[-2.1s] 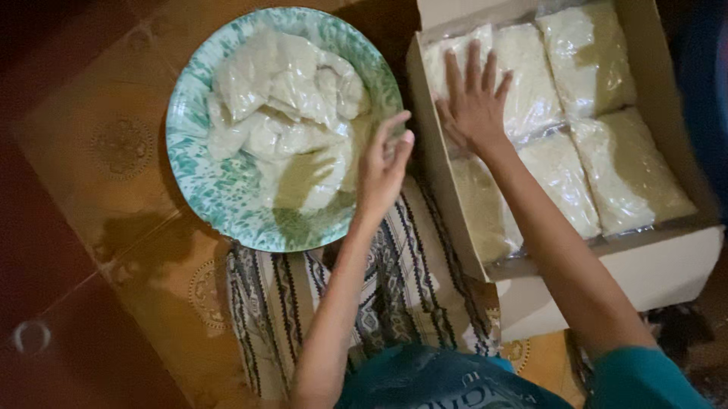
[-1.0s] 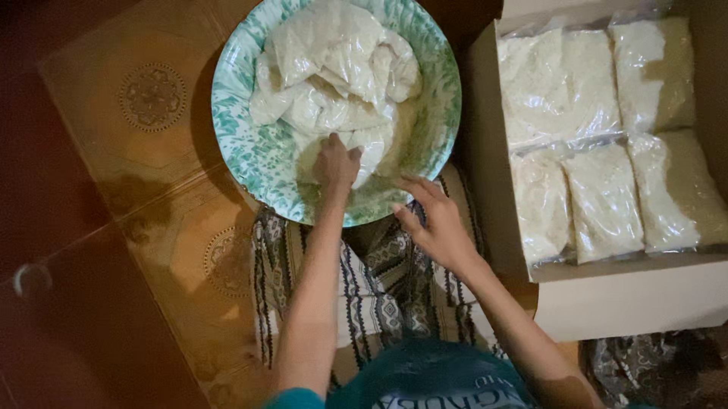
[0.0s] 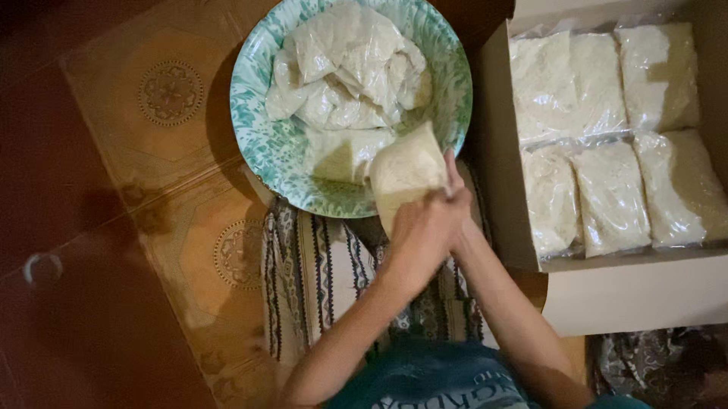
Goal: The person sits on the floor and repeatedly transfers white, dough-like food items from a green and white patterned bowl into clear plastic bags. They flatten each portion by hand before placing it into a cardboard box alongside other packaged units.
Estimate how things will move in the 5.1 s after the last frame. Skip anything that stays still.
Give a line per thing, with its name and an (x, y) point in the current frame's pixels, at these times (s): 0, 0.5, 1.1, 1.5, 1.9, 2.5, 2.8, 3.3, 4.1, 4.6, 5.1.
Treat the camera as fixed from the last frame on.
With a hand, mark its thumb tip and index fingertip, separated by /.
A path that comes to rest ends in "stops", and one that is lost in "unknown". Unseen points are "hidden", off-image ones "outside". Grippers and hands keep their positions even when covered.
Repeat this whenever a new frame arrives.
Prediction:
clear bag of white food: (407, 174) (461, 196) (462, 199) (459, 239) (458, 233) (456, 202) (468, 223) (481, 234) (584, 70) stops
left hand: (446, 215)/(449, 193) (466, 201)/(432, 140) (483, 228)/(478, 172) (456, 182)/(435, 155) (436, 178)/(422, 174) (510, 278)/(523, 221) (446, 206)/(439, 149) (494, 221)/(501, 164) (516, 186)/(521, 138) (506, 202)/(510, 157) (489, 211)/(493, 168)
right hand: (447, 151)/(393, 160) (490, 161)/(441, 133) (478, 169)/(428, 145) (503, 189)/(455, 157) (485, 185)/(428, 173) (503, 190)/(446, 173) (507, 189)/(450, 179) (518, 194)/(470, 176) (656, 84)/(603, 56) (633, 111)/(662, 93) (541, 76)/(569, 37)

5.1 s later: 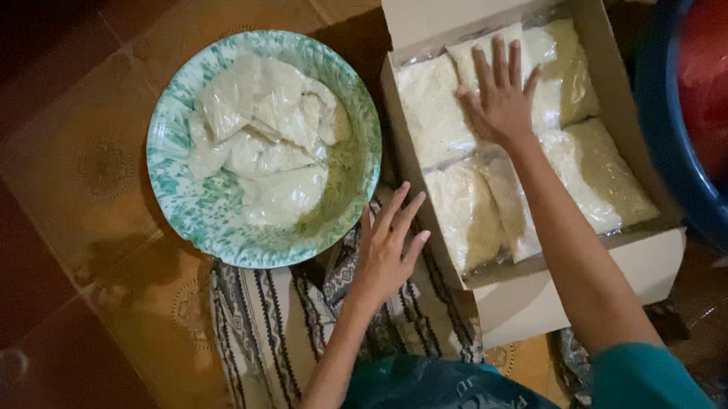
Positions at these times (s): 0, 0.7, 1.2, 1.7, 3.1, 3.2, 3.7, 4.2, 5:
clear bag of white food: (283, 194) (283, 194) (294, 188) (294, 192) (347, 274) (363, 288) (369, 286) (387, 292) (379, 228)
left hand: (426, 233)/(421, 192) (330, 217)/(328, 215) (343, 181)/(342, 171) (310, 189)/(317, 178) (429, 264)/(396, 209) (405, 248)/(366, 197) (446, 267)/(414, 213) (360, 220)/(354, 217) (463, 310)/(462, 253)
right hand: (459, 88)/(478, 46) (405, 187)/(402, 157) (341, 237)/(345, 218) (357, 248)/(353, 230) (398, 228)/(355, 206) (401, 228)/(360, 208) (345, 271)/(340, 226) (408, 237)/(356, 243) (370, 269)/(378, 225)

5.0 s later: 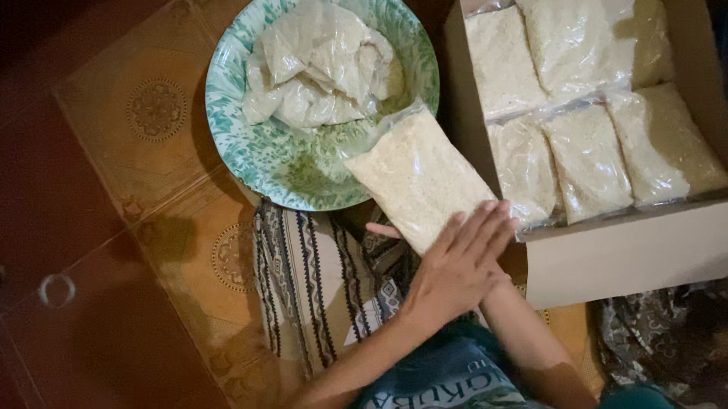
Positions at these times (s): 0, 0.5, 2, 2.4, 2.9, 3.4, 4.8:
clear bag of white food: (423, 182) (435, 179) (608, 172) (655, 9) (639, 18) (628, 15) (632, 32)
left hand: (501, 272)/(508, 212) (494, 267)/(502, 203) (559, 157)/(567, 96) (544, 150)/(545, 95) (542, 149)/(544, 99) (535, 151)/(538, 106) (288, 88)/(289, 97)
right hand: (407, 227)/(419, 186) (482, 177)/(429, 167) (667, 147)/(598, 119) outside (662, 79)/(662, 68) (575, 51)/(606, 2) (326, 181)/(325, 167)

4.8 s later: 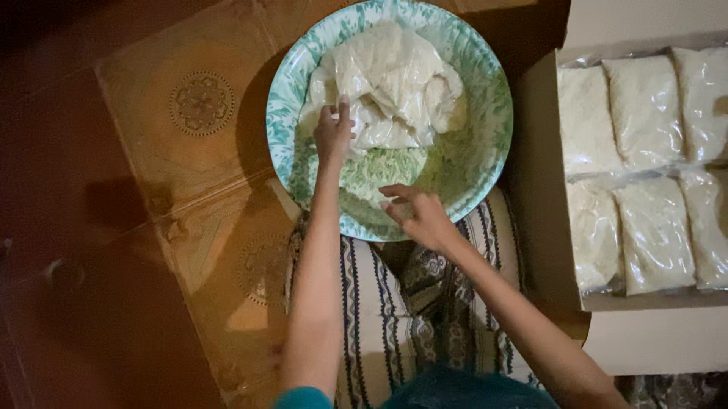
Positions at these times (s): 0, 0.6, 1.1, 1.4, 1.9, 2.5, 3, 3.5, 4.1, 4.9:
clear bag of white food: (354, 77) (350, 71) (427, 190) (495, 214) (532, 250) (536, 258) (534, 281) (548, 287) (614, 274) (618, 227)
left hand: (347, 102)/(343, 109) (338, 77)/(333, 73) (453, 211)/(452, 199) (504, 283)/(498, 259) (551, 254)/(531, 184) (518, 260)/(500, 198) (528, 265)/(526, 204) (561, 273)/(564, 218) (591, 179)/(586, 176) (578, 160)/(573, 158)
right hand: (384, 205)/(382, 189) (429, 168)/(408, 176) (462, 165)/(414, 173) (537, 190)/(479, 175) (568, 199)/(516, 167) (562, 212)/(513, 179) (557, 242)/(514, 199) (573, 227)/(515, 200) (658, 263)/(583, 231) (605, 259)/(618, 257)

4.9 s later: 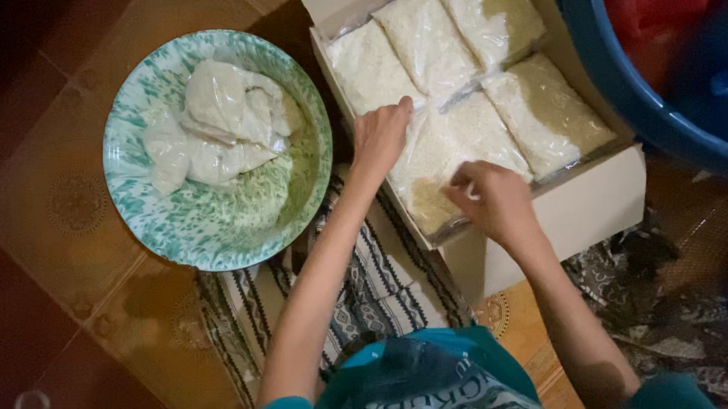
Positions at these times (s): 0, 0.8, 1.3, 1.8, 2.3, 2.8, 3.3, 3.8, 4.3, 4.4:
clear bag of white food: (432, 168) (428, 175) (418, 180) (404, 177) stops
clear bag of white food: (220, 100) (220, 100) (220, 100) (220, 100) (228, 89) (247, 121) (336, 198) (340, 218) (339, 252) (343, 265)
left hand: (405, 115)/(402, 114) (407, 126)/(406, 119) (392, 111)/(392, 79) (301, 125)/(291, 120) (245, 109)/(232, 101) (254, 122)/(252, 127) (375, 213)/(345, 175) (388, 229)/(356, 179) (393, 239)/(372, 188) (376, 226)/(353, 179)
right hand: (447, 198)/(459, 190) (444, 216)/(450, 210) (414, 211)/(407, 143) (345, 149)/(347, 139) (289, 200)/(298, 194) (307, 158)/(297, 154) (380, 160)/(330, 158) (368, 177)/(324, 165) (393, 210)/(360, 207) (386, 214)/(352, 216)

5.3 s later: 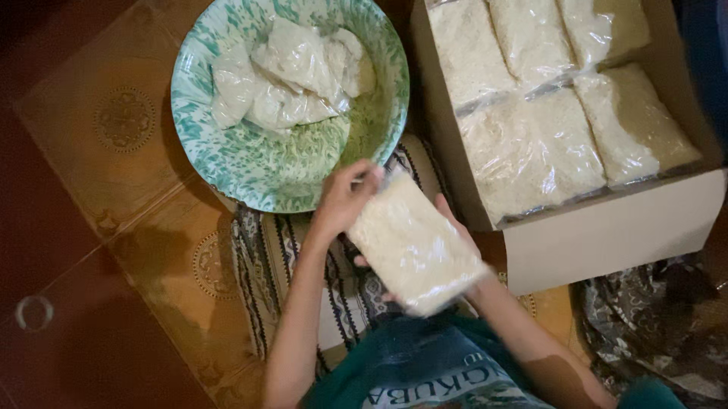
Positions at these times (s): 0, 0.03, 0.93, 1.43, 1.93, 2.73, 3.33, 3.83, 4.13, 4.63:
clear bag of white food: (416, 243) (417, 237) (416, 202) (520, 214) (594, 150) (602, 134) (578, 149) stops
left hand: (380, 172)/(379, 180) (373, 168)/(373, 175) (488, 268)/(490, 204) (475, 166)/(462, 160) (571, 99)/(546, 94) (565, 80)/(559, 76) (496, 111)/(521, 77) (333, 113)/(327, 107) (317, 106)/(321, 86) (302, 84)/(302, 65)
right hand: (443, 204)/(380, 217) (442, 209)/(377, 222) (428, 217)/(414, 195) (595, 188)/(493, 173) (587, 194)/(608, 180) (524, 182)/(552, 128) (498, 189)/(528, 131) (363, 190)/(353, 156) (360, 196)/(352, 164) (371, 197)/(367, 170)

